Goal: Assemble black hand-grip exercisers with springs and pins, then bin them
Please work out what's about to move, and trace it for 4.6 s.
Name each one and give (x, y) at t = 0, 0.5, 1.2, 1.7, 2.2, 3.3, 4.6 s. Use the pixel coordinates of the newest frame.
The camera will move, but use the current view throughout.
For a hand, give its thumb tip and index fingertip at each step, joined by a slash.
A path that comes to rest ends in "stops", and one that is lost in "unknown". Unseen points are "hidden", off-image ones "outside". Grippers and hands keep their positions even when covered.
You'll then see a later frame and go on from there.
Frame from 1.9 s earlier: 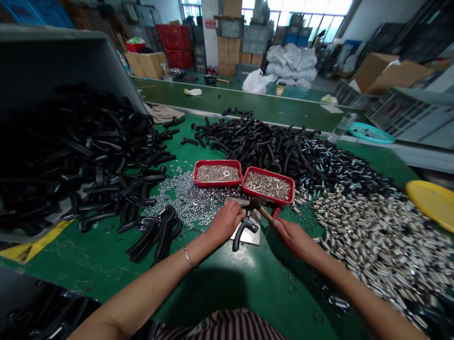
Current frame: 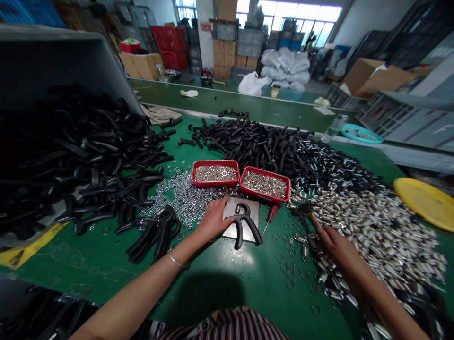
left hand: (234, 216)/(231, 199) (237, 218)/(237, 209) (204, 170)/(206, 172) (205, 168)/(206, 170) (239, 213)/(236, 213) (233, 211)/(235, 207) (206, 172)/(208, 173)
right hand: (318, 229)/(319, 238) (271, 213)/(277, 218) (235, 174)/(235, 177) (230, 170)/(231, 172) (233, 171)/(232, 172) (241, 214)/(242, 217) (305, 229)/(305, 229)

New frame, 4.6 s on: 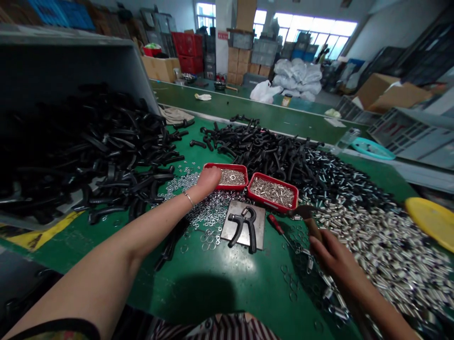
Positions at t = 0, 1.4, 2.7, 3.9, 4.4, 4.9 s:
black hand-grip exerciser: (245, 224) (246, 224) (246, 226) (244, 227) (241, 228) (163, 217)
wooden-handled hammer: (317, 236) (285, 231) (280, 223) (265, 228) (285, 224) hidden
left hand: (215, 175)/(217, 175) (248, 203)/(248, 206) (248, 208)/(248, 207) (242, 235)/(236, 230) (228, 233)/(226, 231) (151, 229)/(149, 224)
right hand: (311, 240)/(312, 240) (282, 232)/(280, 235) (280, 223)/(277, 224) (267, 233)/(269, 234) (279, 229)/(283, 223) unknown

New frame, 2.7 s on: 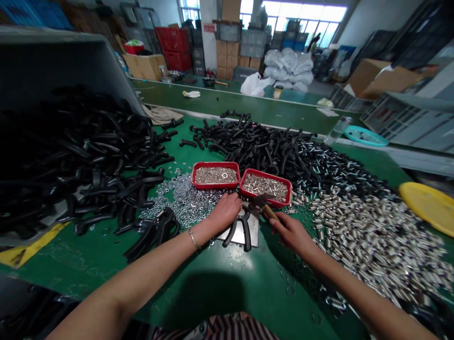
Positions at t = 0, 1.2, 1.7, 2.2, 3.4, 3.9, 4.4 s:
black hand-grip exerciser: (240, 224) (238, 225) (235, 227) (152, 223) stops
wooden-handled hammer: (273, 218) (259, 225) (278, 219) hidden (296, 229) stops
steel coil spring: hidden hidden hidden hidden hidden (296, 209) (259, 208)
left hand: (241, 206)/(240, 205) (235, 234)/(229, 229) (220, 234)/(218, 232) (136, 237)/(135, 232) (202, 224)/(203, 220) (243, 208)/(240, 203) (261, 206)/(261, 204)
right hand: (272, 219)/(270, 220) (260, 229)/(262, 231) (272, 224)/(276, 218) unknown

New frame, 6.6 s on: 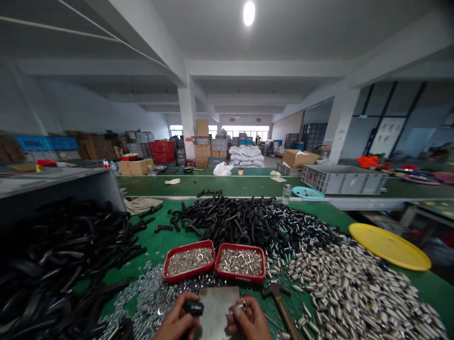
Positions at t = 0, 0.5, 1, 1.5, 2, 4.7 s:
steel coil spring: (241, 306) outside (214, 284) (219, 284) (222, 286) hidden
black slotted grip handle: (193, 309) outside (219, 323) (225, 302) (228, 309) (222, 312)
black-knobbed adjustment screw: hidden hidden hidden (228, 295) (228, 301) (229, 309)
left hand: (195, 310)/(196, 299) outside (220, 289)/(224, 294) (221, 284)/(225, 286) (223, 288)/(225, 291) unknown
right hand: (236, 307)/(238, 307) (236, 335)/(236, 334) (274, 306)/(272, 310) (230, 296)/(230, 295) (229, 306)/(232, 303) (229, 305)/(228, 334)

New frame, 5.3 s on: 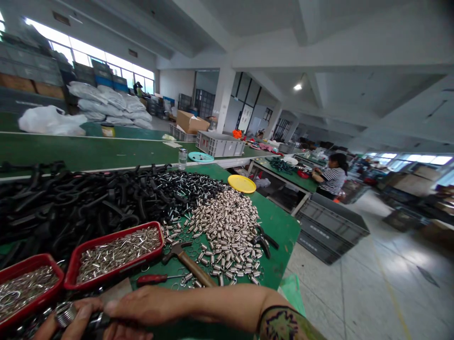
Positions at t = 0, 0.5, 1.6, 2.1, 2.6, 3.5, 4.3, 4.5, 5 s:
wooden-handled hammer: (194, 269) (194, 269) (187, 260) (208, 259) (195, 286) (149, 284) (183, 287) stops
steel coil spring: hidden hidden (118, 302) (118, 300) (123, 297) (97, 306) (138, 298) (133, 303) (127, 305)
black slotted grip handle: (96, 327) (94, 337) (100, 329) (100, 328) (106, 324) outside (130, 337) outside outside
right hand: (97, 324)/(107, 335) (93, 334)/(108, 331) (187, 268)/(184, 262) (182, 255)/(188, 256) (172, 286)/(171, 286) (131, 297)/(127, 294) (121, 305)/(118, 319) (114, 311)/(113, 323) (113, 317)/(116, 327)

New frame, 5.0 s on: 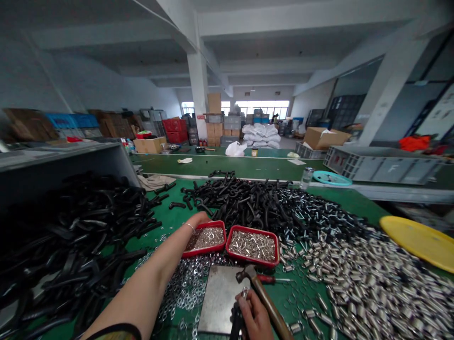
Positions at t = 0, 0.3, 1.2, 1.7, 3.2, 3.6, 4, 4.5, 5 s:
steel coil spring: (245, 294) (244, 292) (247, 287) (245, 288) (238, 291) (241, 292) (237, 289) (232, 287) (230, 284)
black slotted grip handle: (237, 320) (237, 320) (246, 332) (245, 333) (242, 336) (244, 338) outside (224, 314) (223, 313)
black hooked grip handle: hidden (202, 207) (219, 293) (214, 303) (229, 311) (229, 310) outside (218, 291) (212, 294)
left hand: (217, 218)/(214, 217) (215, 217)/(212, 214) (223, 309)/(219, 294) (226, 294)/(226, 296) (231, 294)/(231, 297) (233, 301)/(231, 305) outside/(226, 330) (230, 283)/(215, 285) (238, 241)/(239, 244)
right hand: (241, 298)/(239, 306) (239, 296)/(239, 306) (254, 293)/(247, 296) (245, 293)/(249, 301) (239, 290)/(242, 302) (238, 295)/(242, 303) (231, 323)/(231, 331) (247, 249)/(247, 251) (244, 240)/(244, 242)

